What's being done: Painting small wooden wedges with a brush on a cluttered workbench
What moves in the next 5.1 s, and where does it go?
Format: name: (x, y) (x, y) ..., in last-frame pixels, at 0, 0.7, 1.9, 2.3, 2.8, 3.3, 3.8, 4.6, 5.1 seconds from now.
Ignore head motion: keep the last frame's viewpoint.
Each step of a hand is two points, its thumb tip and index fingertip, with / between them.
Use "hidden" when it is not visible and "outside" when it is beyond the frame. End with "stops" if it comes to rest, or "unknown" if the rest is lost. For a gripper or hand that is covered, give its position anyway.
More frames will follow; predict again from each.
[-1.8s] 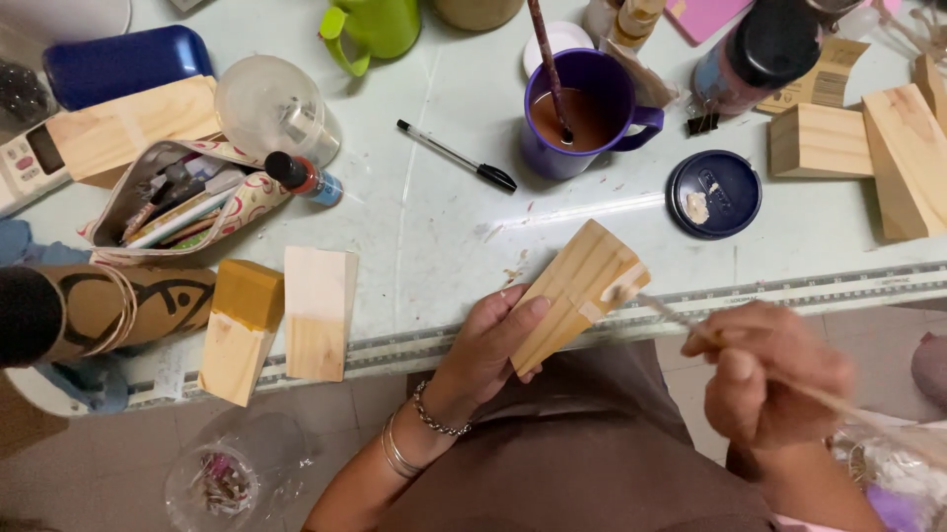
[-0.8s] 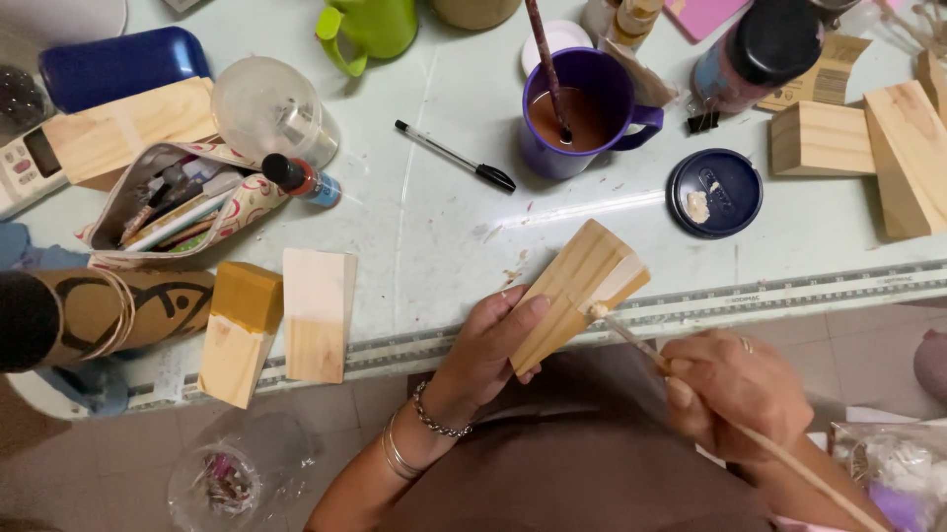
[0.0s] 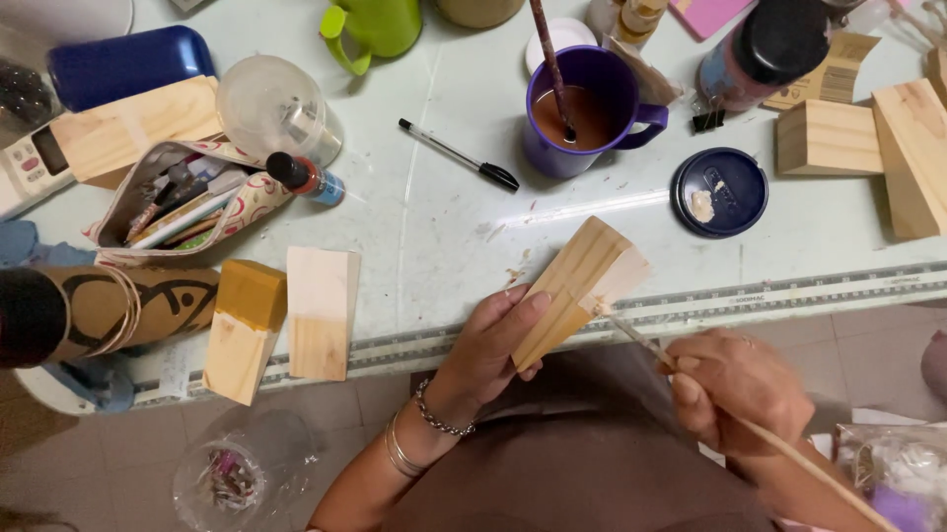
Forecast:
long light wooden paintbrush: (743, 421) (751, 410) (769, 403) (774, 397) (766, 417) (761, 419) (795, 381) (763, 375) (719, 404)
left hand: (545, 297)/(567, 310) (545, 297)/(568, 308) (548, 299)/(571, 305) (549, 299)/(574, 302) (550, 302)/(568, 314) (549, 302)/(573, 304) (550, 303)/(573, 309) (561, 323)/(550, 309) (554, 320)/(541, 314)
right hand: (689, 369)/(680, 374) (696, 373)/(684, 357) (705, 361)/(692, 358) (711, 357)/(696, 359) (695, 371)/(714, 366) (685, 363)/(690, 382) (742, 343)/(736, 351) (708, 343)/(692, 351) (672, 334)/(677, 351)

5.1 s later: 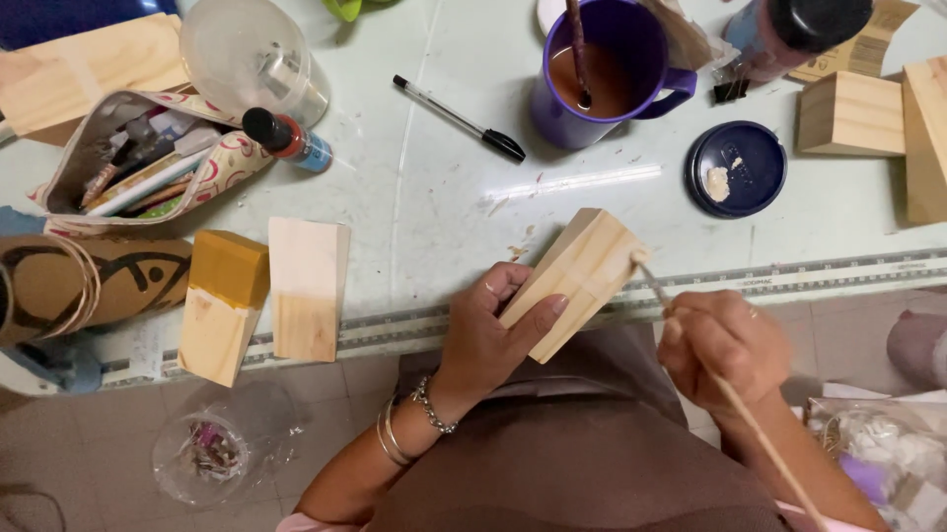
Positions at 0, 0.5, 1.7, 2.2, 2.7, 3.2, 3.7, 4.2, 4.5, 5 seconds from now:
long light wooden paintbrush: (728, 392) (813, 336) (751, 390) (759, 364) (758, 370) (756, 376) (779, 313) (776, 248) (777, 229) (782, 214)
left hand: (559, 302)/(544, 295) (561, 306)/(546, 296) (567, 316)/(549, 301) stops
right hand: (683, 319)/(686, 337) (763, 304)/(746, 302) (670, 337)/(671, 327) (676, 323)/(651, 335) (689, 325)/(677, 346) (673, 322)/(658, 336) (734, 280)/(734, 289) (735, 253)/(725, 255) (722, 242)/(722, 253) (718, 226)/(723, 248)

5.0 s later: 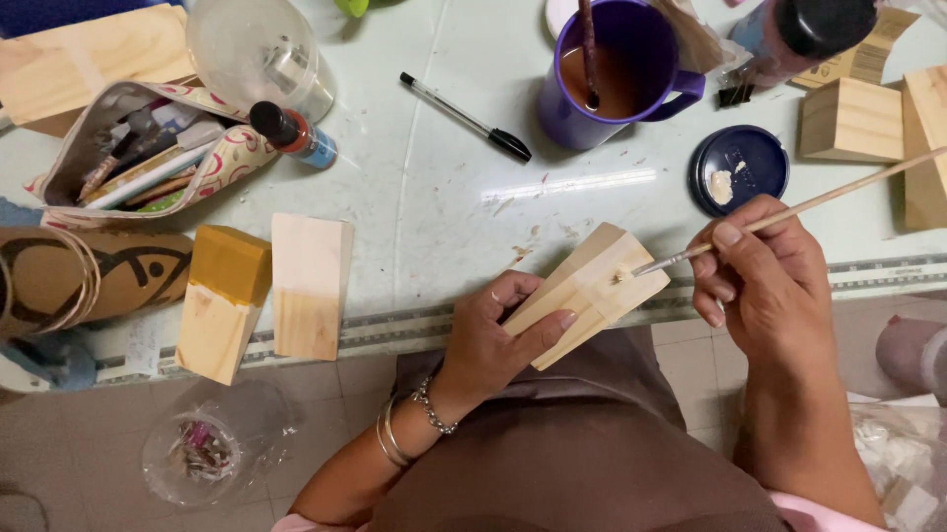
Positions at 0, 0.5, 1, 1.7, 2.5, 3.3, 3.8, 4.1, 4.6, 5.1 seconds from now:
long light wooden paintbrush: (784, 214) (787, 214) (801, 281) (772, 359) (775, 362) (773, 363) (746, 403) (742, 393) (749, 420) (889, 221)
right hand: (721, 225)/(726, 247) (719, 217)/(730, 244) (754, 254)/(740, 280) (701, 316)/(678, 335) (711, 320)/(696, 337) (705, 323)/(695, 352) (653, 333)/(679, 373) (674, 342)/(669, 342) (683, 352)/(672, 355) (868, 200)/(851, 209)

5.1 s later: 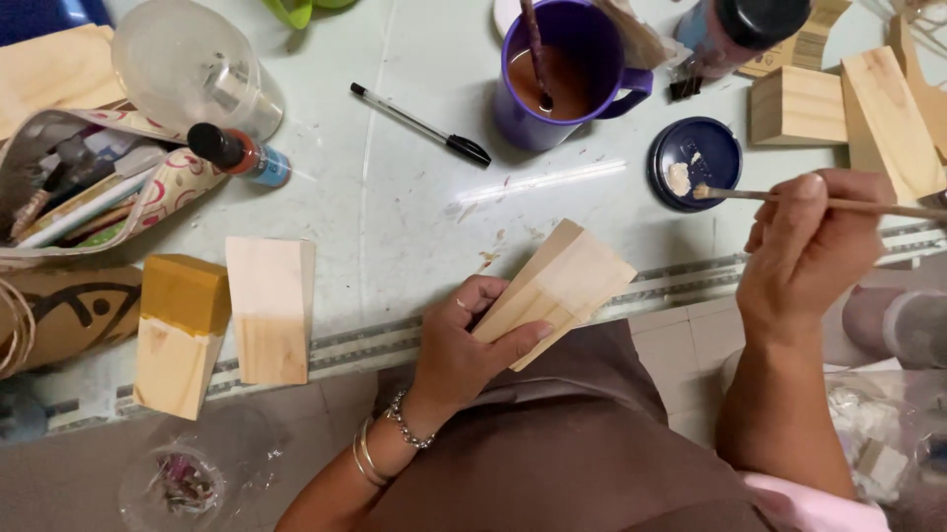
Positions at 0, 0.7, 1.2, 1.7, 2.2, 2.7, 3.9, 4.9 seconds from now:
long light wooden paintbrush: (836, 204) (823, 224) (761, 310) (741, 358) (734, 364) (735, 390) (756, 361) (744, 346)
right hand: (815, 184)/(801, 194) (798, 225)/(794, 216) (683, 293)/(665, 299) (652, 320)/(652, 321) (643, 328)/(640, 330) (644, 337)/(648, 327) (669, 313)/(668, 312) (668, 309)/(654, 320)

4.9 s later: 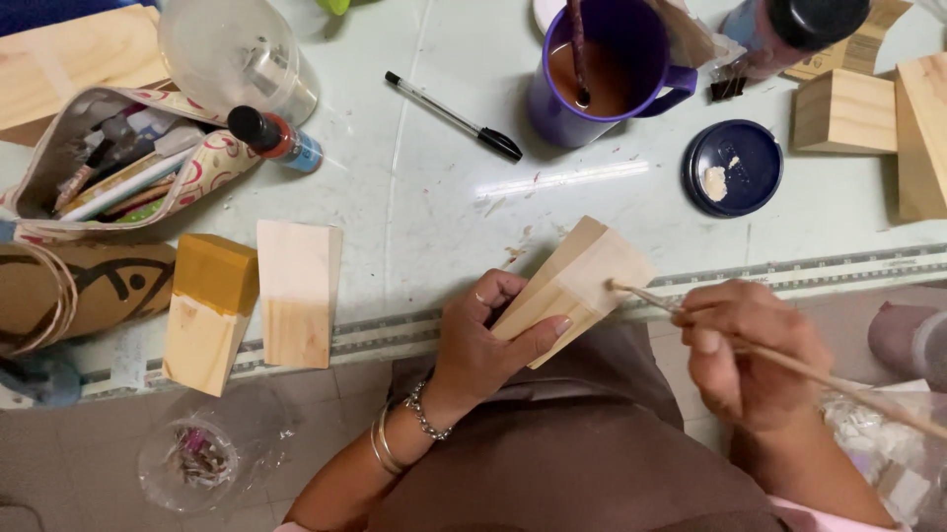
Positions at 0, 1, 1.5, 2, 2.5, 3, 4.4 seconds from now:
long light wooden paintbrush: (778, 359) (809, 317) (779, 339) (773, 391) (797, 364) (812, 348) (824, 319)
left hand: (561, 324)/(534, 306) (563, 326)/(537, 307) (564, 326)/(538, 306) (563, 327)/(539, 306) (561, 327)/(535, 308) (562, 326)/(533, 308) (525, 284)/(549, 279)
right hand: (700, 317)/(683, 327) (730, 293)/(714, 300) (695, 309)/(674, 314) (684, 340)/(685, 340) (710, 330)/(710, 331) (754, 322)/(741, 327) (755, 289)/(750, 285)

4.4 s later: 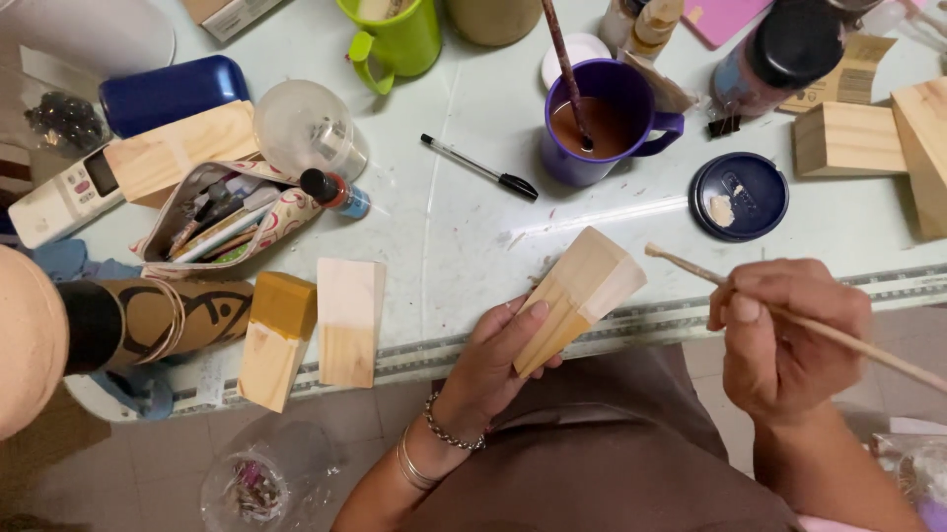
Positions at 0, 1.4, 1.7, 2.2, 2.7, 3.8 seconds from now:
long light wooden paintbrush: (805, 324) (779, 378) (758, 406) (763, 408) (816, 338) (812, 363)
left hand: (542, 306)/(568, 304) (539, 298)/(558, 303) (537, 299)/(558, 303) (541, 302)/(564, 305) (538, 306)/(563, 305) (540, 324)/(524, 309)
right hand: (740, 300)/(737, 297) (693, 340)/(704, 341) (681, 369)/(685, 357) (674, 368)/(675, 355) (766, 310)/(761, 309) (782, 397)/(790, 336)

